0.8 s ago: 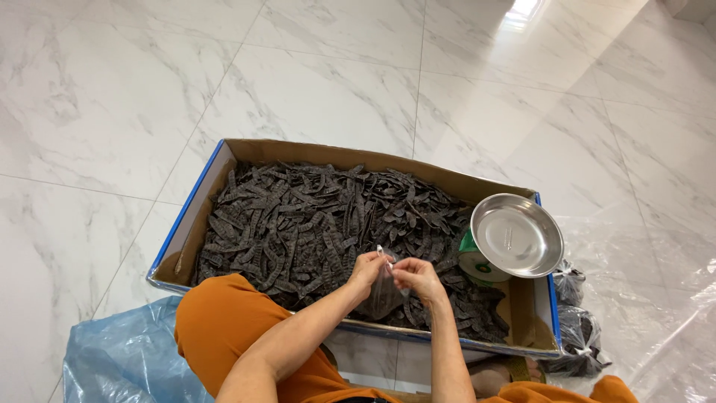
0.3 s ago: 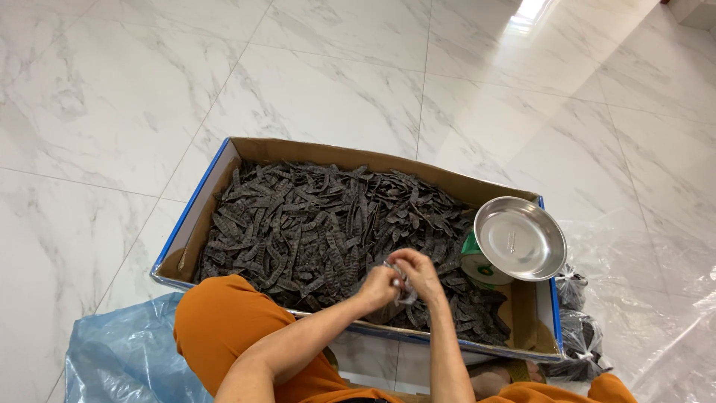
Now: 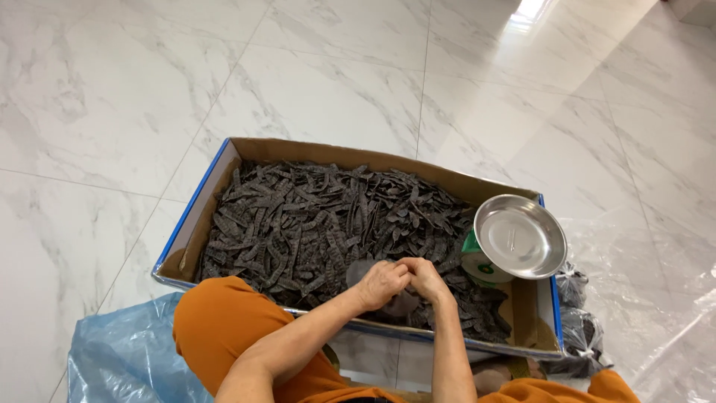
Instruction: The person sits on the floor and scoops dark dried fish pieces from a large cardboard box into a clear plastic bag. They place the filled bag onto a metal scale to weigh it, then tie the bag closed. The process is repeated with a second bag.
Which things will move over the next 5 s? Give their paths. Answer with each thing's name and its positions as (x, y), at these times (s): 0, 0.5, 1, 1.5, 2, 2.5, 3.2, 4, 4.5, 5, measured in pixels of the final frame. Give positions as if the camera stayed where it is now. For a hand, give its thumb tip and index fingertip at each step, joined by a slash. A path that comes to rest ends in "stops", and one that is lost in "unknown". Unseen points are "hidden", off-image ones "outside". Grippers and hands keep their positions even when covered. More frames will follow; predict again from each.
left hand: (396, 284)/(404, 282) (396, 287)/(400, 281) (401, 279)/(402, 276) (393, 296)/(390, 292) (389, 316)/(388, 313) (394, 288)/(396, 277) (390, 279)/(393, 276) (393, 283)/(397, 281) (393, 285)/(392, 281) (393, 279)/(389, 273)
right hand: (403, 279)/(394, 270) (400, 279)/(394, 275) (405, 267)/(405, 260) (423, 272)/(422, 265) (418, 272)/(416, 264) (416, 277)/(413, 275) (390, 288)/(386, 268) (397, 278)/(392, 277) stops

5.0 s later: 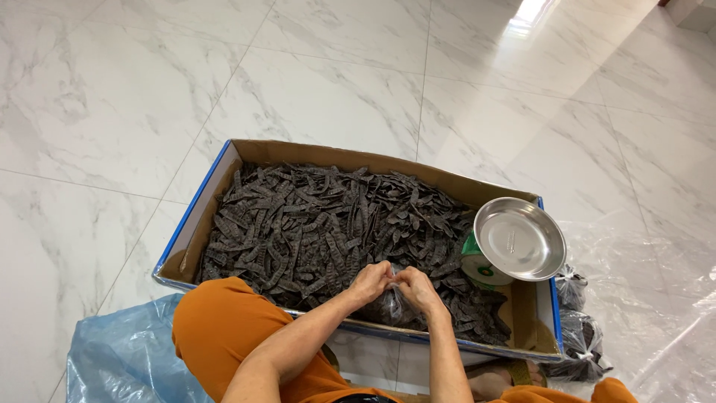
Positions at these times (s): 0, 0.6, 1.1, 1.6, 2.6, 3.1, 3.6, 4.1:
clear plastic bag of dried fish: (392, 305) (394, 304) (399, 305) (397, 298) (397, 290) stops
right hand: (399, 284)/(395, 279) (396, 278)/(398, 279) (403, 276)/(402, 275) (402, 279)/(400, 279) (403, 276)/(400, 279) (401, 279)/(401, 280) (408, 275)/(409, 274) (406, 275)/(406, 275)

